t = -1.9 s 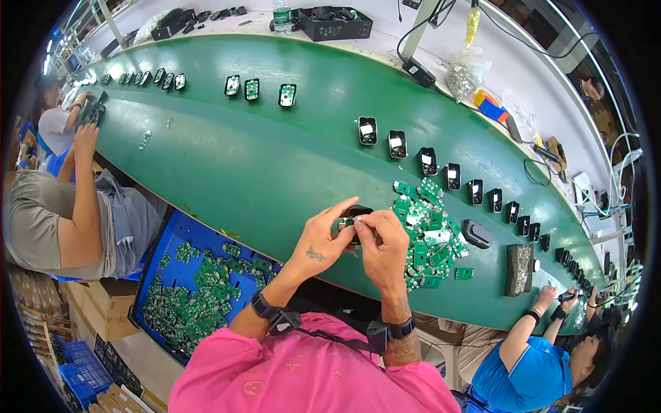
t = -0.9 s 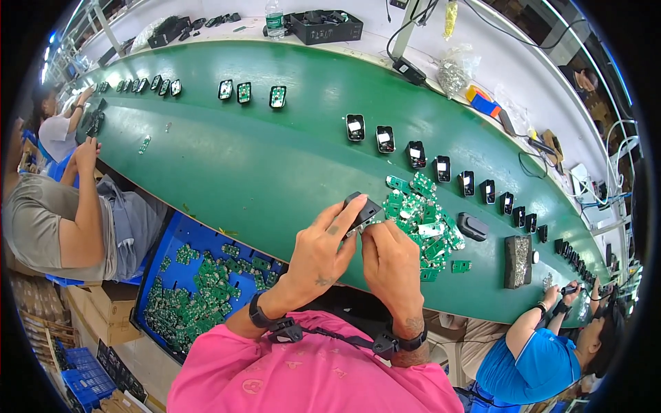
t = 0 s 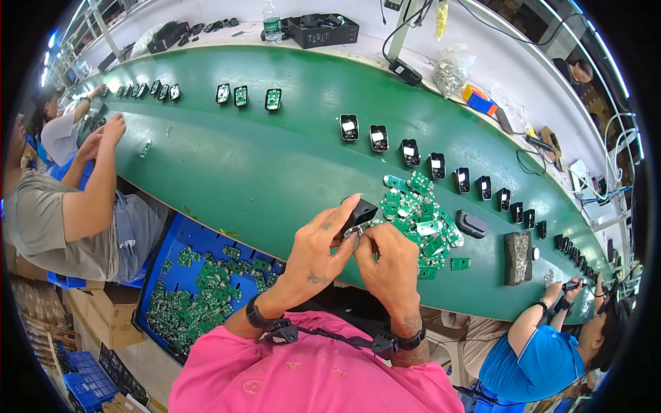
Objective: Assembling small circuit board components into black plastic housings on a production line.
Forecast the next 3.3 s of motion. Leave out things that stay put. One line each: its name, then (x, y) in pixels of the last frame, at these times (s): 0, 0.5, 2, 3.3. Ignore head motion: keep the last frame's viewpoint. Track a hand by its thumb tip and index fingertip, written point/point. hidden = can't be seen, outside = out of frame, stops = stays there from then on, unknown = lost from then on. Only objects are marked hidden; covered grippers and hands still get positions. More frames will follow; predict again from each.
black plastic housing: (359, 214) (359, 220) (361, 229) (374, 248)
small green circuit board: (362, 228) (365, 227) (358, 241) (373, 248)
left hand: (352, 237)/(358, 197) (350, 241)/(360, 206) (359, 243)/(361, 211) (360, 251)/(370, 224)
right hand: (363, 239)/(368, 241) (362, 241)/(363, 242) (372, 230)/(361, 247) (378, 250)/(380, 263)

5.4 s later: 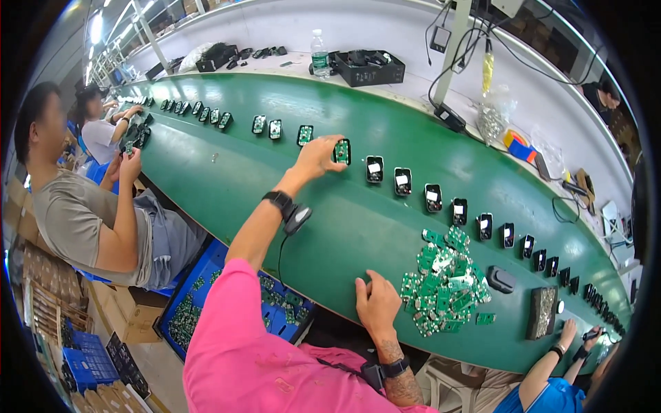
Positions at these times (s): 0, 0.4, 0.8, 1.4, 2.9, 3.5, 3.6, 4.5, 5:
black plastic housing: (342, 152) (324, 146) stops
small green circuit board: (342, 152) (324, 146) stops
black plastic housing: (374, 169) (374, 169) (371, 219) (373, 263) (373, 263) (373, 263) (373, 263) (377, 258) (381, 273)
small green circuit board: hidden hidden hidden (388, 275) (363, 254) (361, 251) (362, 251) (370, 263) (374, 273)
left hand: (342, 167)/(339, 138) (360, 185)/(363, 145) (370, 237)/(376, 203) (378, 306)/(380, 280) (341, 270)/(344, 267) (342, 270)/(346, 266) (342, 269)/(346, 265) (369, 268)/(373, 246) (380, 280)/(386, 256)
right hand: (357, 282)/(368, 272) (361, 282)/(367, 278) (414, 274)/(423, 267) (396, 275)/(401, 273) (377, 247)/(383, 257) (375, 245)/(381, 254) (374, 244)/(380, 253) (387, 263)/(390, 263) (387, 269)/(389, 267)

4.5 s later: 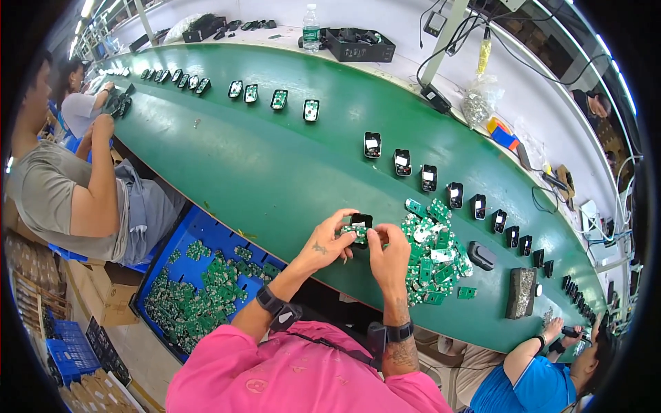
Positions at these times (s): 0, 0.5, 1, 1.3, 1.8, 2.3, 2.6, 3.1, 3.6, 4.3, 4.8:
black plastic housing: (360, 227) (366, 240) (381, 231) (385, 234) (385, 236) (389, 238) (391, 242) (392, 248) (366, 240) (365, 257) (375, 261)
small green circuit board: (354, 231) (359, 239) (379, 245) (383, 250) (386, 252) (392, 256) (390, 259) (399, 260) (379, 250) (367, 263) (369, 273)
left hand: (353, 237)/(358, 215) (365, 247)/(372, 224) (372, 250)/(377, 215) (378, 255)/(380, 218) (378, 256)/(378, 218) (380, 260)/(390, 233) (384, 265)/(392, 233) (381, 269)/(401, 245) (370, 259)/(372, 225) (377, 268)/(374, 240) (381, 268)/(383, 235)
right hand: (371, 232)/(374, 233) (373, 235)/(375, 234) (386, 258)/(388, 258) (396, 257)/(396, 255) (393, 265)/(395, 266) (393, 266)/(396, 269) (393, 272)/(397, 270) (394, 274)/(396, 272) (388, 263)/(393, 262) (372, 270)/(372, 269) (383, 266)/(379, 274)

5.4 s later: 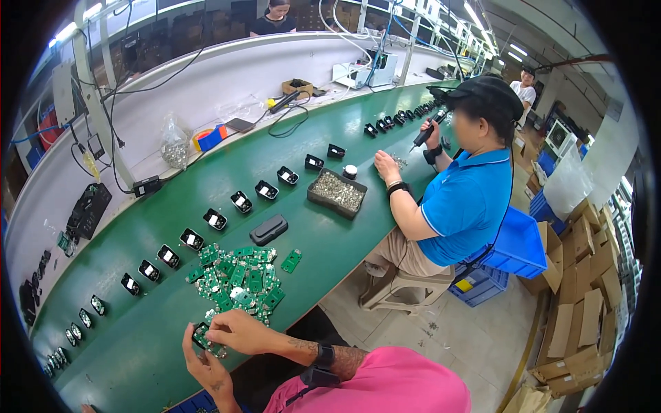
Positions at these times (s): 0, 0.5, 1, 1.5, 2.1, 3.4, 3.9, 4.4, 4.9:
black plastic housing: (202, 335) (207, 336) (223, 331) (220, 336) (203, 327) (117, 295) (114, 292) stops
small green circuit board: (209, 341) (214, 338) (224, 329) (223, 337) hidden (117, 295) (114, 292) stops
black plastic housing: (130, 284) (130, 284) (130, 284) (130, 284) (130, 284) (130, 284) (120, 294) (197, 337) (198, 340)
small green circuit board: hidden hidden hidden hidden hidden hidden hidden (227, 327) (221, 345)
left hand: (208, 347)/(191, 326) (207, 347)/(186, 324) (214, 347)/(197, 324) (209, 335)/(202, 322) (203, 330)/(193, 318) (125, 310)/(106, 285) (127, 301)/(116, 293) (220, 349)/(186, 323) (224, 357)/(185, 345)
right hand: (208, 336)/(217, 338) (210, 332)/(218, 331) (214, 331)/(224, 332) (218, 329)/(227, 320) (207, 322)/(201, 309) (212, 355)/(207, 344) (209, 335)/(201, 322) (226, 325)/(231, 310) (226, 341)/(230, 336)

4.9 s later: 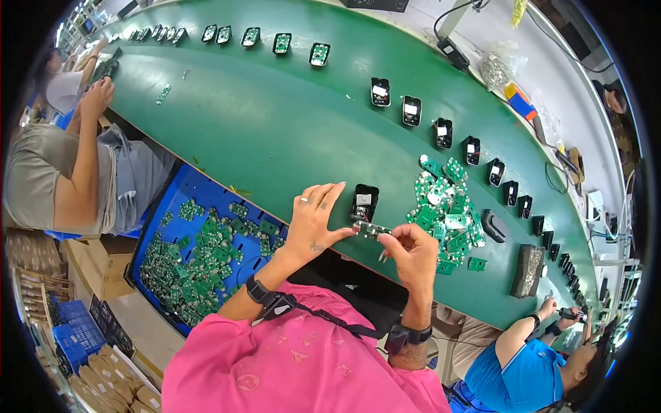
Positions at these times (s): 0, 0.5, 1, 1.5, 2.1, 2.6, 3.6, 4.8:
black plastic housing: (364, 203) (364, 203) (364, 203) (362, 207) (352, 208) (362, 227) (353, 233) (380, 288)
small green circuit board: (372, 230) (371, 231) (369, 217) (361, 206) (361, 221) (360, 235) (351, 238) (380, 301)
left hand: (351, 233)/(342, 184) (348, 231)/(344, 193) (350, 230)/(344, 181) (363, 231)/(369, 185) (358, 224)/(363, 191) (371, 245)/(378, 217) (365, 246)/(366, 227) (368, 305)/(378, 271)
right hand: (382, 236)/(390, 238) (381, 235)/(388, 238) (378, 220)/(384, 225) (373, 207)/(378, 213) (356, 222)/(358, 216) (368, 243)/(375, 234) (363, 245)/(367, 242) (381, 315)/(385, 317)

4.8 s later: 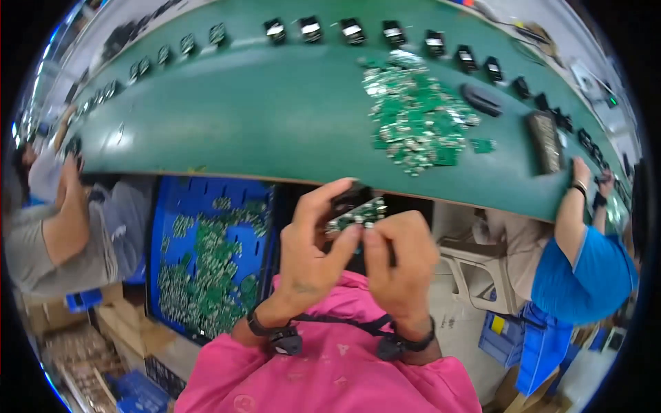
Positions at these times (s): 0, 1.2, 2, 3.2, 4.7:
black plastic housing: (349, 200) (340, 198) (327, 204) (334, 192) (325, 148)
small green circuit board: (357, 216) (347, 216) (339, 222) (345, 211) (328, 160)
left hand: (349, 230)/(337, 181) (340, 230)/(343, 181) (330, 235)/(333, 187) (337, 224)/(340, 177) (335, 174)/(320, 125)
right hand: (366, 232)/(370, 232) (363, 230)/(355, 220) (349, 229)/(353, 230) (357, 218)/(363, 225) (335, 167)/(340, 164)

